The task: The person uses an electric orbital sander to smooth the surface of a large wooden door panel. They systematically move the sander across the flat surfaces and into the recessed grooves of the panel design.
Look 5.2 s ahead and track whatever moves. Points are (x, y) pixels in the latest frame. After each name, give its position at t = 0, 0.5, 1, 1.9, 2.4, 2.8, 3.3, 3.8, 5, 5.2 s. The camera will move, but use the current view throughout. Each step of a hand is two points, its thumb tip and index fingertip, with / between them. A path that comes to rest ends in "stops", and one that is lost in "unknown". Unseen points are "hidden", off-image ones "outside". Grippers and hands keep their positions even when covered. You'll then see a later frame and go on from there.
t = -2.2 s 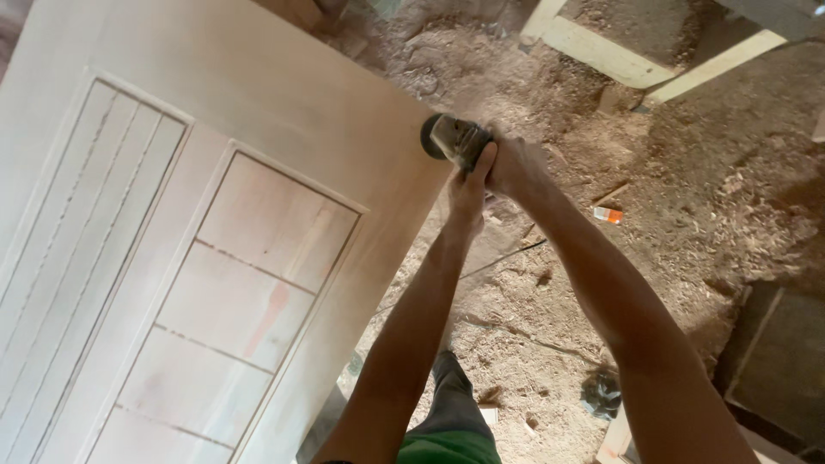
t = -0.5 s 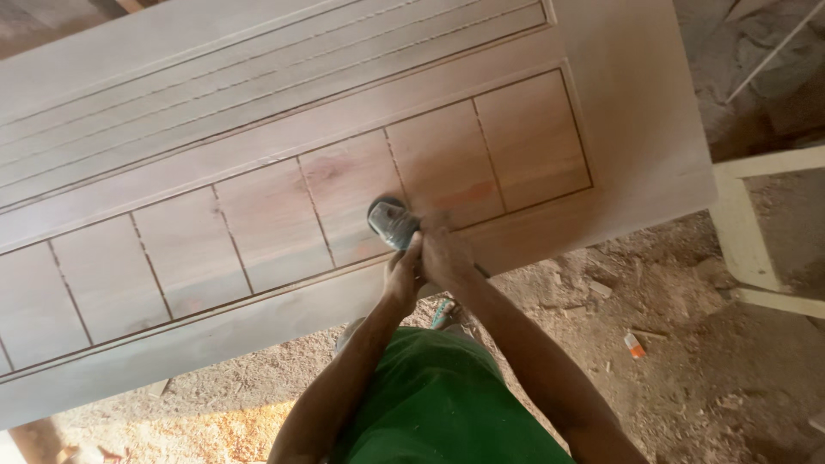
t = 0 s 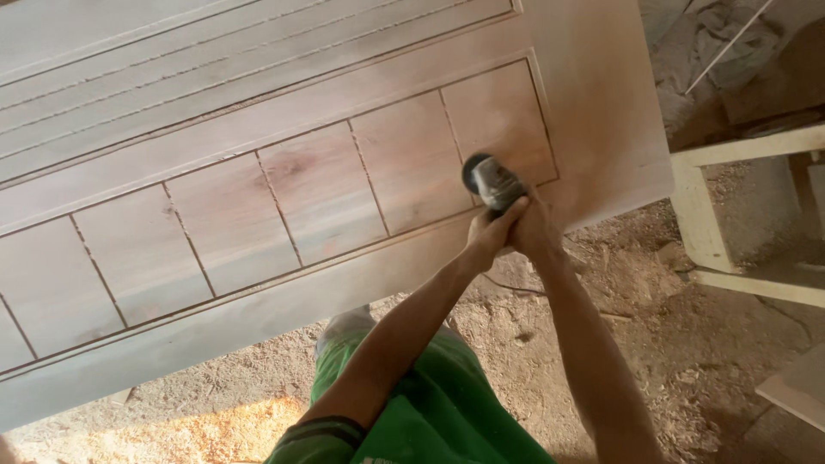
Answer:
teal and silver corded sander: (498, 186) (384, 229) (534, 200) (415, 218) (313, 258) (225, 279) (377, 187) (379, 167) (350, 182) (313, 188)
left hand: (523, 203)/(511, 212) (408, 240)/(417, 241) (558, 215)/(543, 222) (436, 235)/(441, 238) (331, 267)/(353, 274) (238, 287)/(268, 275) (390, 204)/(400, 208) (387, 186)/(398, 193) (359, 198)/(376, 207) (327, 201)/(349, 208)
right hand: (512, 198)/(508, 197) (414, 245)/(420, 230) (552, 205)/(541, 206) (426, 244)/(439, 222) (327, 274)/(337, 259) (250, 285)/(259, 272) (403, 198)/(405, 200) (395, 178)/(398, 175) (355, 197)/(368, 192) (326, 202)/(341, 193)

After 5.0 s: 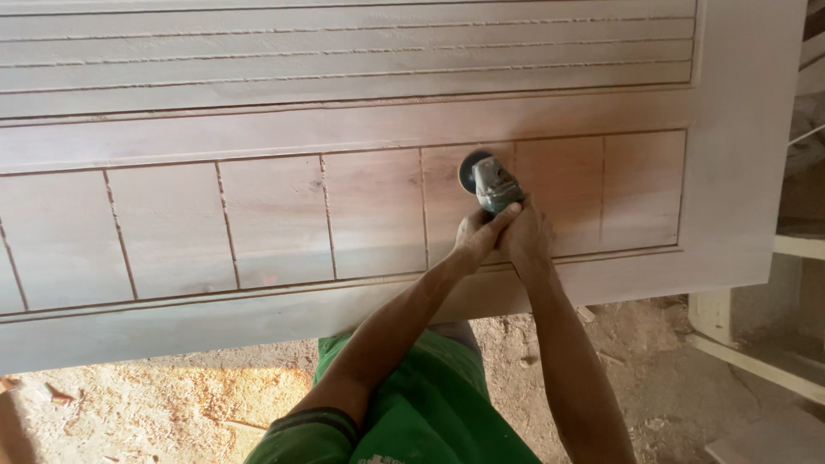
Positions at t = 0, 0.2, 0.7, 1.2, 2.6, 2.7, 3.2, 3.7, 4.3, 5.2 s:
teal and silver corded sander: (495, 186) (458, 181) (464, 177) (489, 181) (515, 189) (494, 188) (396, 174) (334, 193) (486, 183) (485, 168)
left hand: (511, 207)/(502, 214) (480, 201)/(478, 208) (482, 198)/(478, 207) (507, 201)/(503, 205) (532, 211)/(523, 216) (513, 209)/(507, 213) (415, 193)/(421, 198) (353, 205)/(372, 198) (507, 204)/(504, 202) (501, 189)/(497, 195)
right hand: (502, 203)/(510, 200) (474, 201)/(485, 194) (471, 194)/(479, 190) (495, 207)/(512, 196) (517, 217)/(534, 206) (499, 214)/(517, 201) (405, 196)/(420, 189) (366, 210)/(375, 194) (503, 203)/(512, 195) (493, 184)/(499, 183)

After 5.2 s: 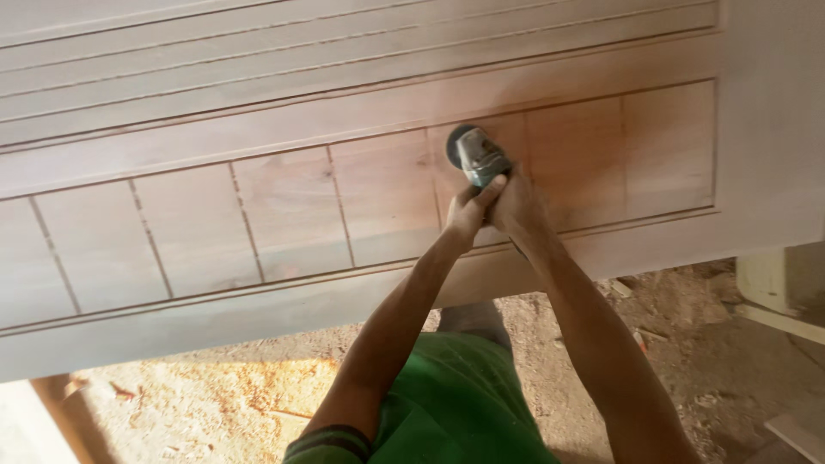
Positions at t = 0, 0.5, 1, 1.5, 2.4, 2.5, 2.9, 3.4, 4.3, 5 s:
teal and silver corded sander: (482, 159) (333, 187) (223, 334) (374, 273) (704, 445) (720, 454) outside outside outside (813, 328)
left hand: (500, 179)/(499, 185) (345, 207)/(361, 199) (281, 377)/(321, 345) (383, 351)/(415, 351) (543, 340)/(545, 341) (531, 323)/(532, 322) (532, 277)/(518, 278) (719, 305)/(708, 303) (638, 253)/(619, 243) (619, 238)/(598, 237)
right hand: (492, 175)/(499, 172) (348, 208)/(355, 196) (243, 373)/(229, 331) (361, 312)/(370, 288) (708, 432)/(702, 420) (733, 445)/(722, 434) outside/(789, 460) outside outside (803, 351)/outside

